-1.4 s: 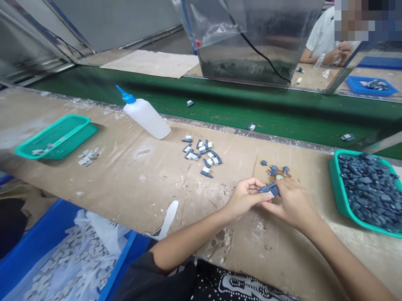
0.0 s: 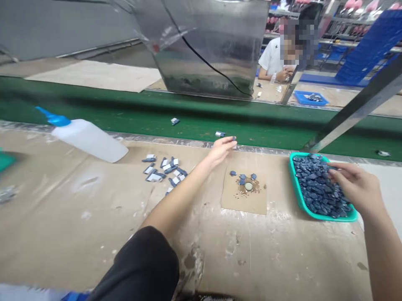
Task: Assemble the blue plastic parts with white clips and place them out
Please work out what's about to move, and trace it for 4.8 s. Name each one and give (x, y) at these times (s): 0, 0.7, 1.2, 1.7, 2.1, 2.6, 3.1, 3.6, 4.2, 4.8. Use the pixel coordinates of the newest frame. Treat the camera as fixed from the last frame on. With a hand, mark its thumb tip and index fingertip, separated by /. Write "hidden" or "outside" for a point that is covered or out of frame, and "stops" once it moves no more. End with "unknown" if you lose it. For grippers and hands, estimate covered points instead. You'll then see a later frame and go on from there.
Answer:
blue plastic part with white clip: (234, 142) (217, 182) (216, 194) (206, 205) (208, 244) (244, 143) (241, 142) stops
blue plastic part with white clip: (175, 121) (175, 121) (175, 121) (175, 121) (175, 121) (175, 121) (220, 123) (213, 170) (186, 196) (187, 204)
small dark blue plastic cap: (330, 170) (232, 190) (215, 194) (209, 207) (222, 236) (248, 142) (245, 141) stops
small dark blue plastic cap: hidden hidden hidden hidden hidden hidden (323, 169) (271, 175) (248, 187) (236, 196)
left hand: (234, 143)/(236, 138) (232, 188)/(233, 176) (238, 197)/(237, 186) (240, 200)/(240, 188) (242, 225)/(246, 216) (249, 148)/(248, 144) (222, 129)/(224, 126) (214, 167)/(215, 164) (215, 191)/(217, 191) (225, 206)/(225, 199)
right hand: (327, 171)/(326, 166) (252, 187)/(247, 185) (244, 189)/(255, 181) (246, 193)/(255, 189) (252, 225)/(238, 201) (318, 168)/(316, 160) (322, 169)/(322, 168) (274, 176)/(273, 172) (250, 187)/(247, 184) (238, 197)/(245, 185)

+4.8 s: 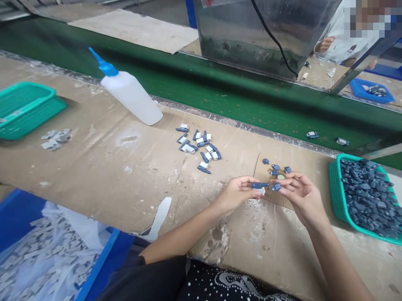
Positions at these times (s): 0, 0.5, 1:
blue plastic part with white clip: (260, 187) (255, 188) (308, 157)
small dark blue plastic cap: (276, 186) (267, 188) (280, 156)
left hand: (264, 193)/(261, 186) (263, 195)/(261, 186) (276, 160)/(276, 151)
right hand: (281, 188)/(288, 177) (267, 194)/(275, 185) (303, 200)/(324, 172)

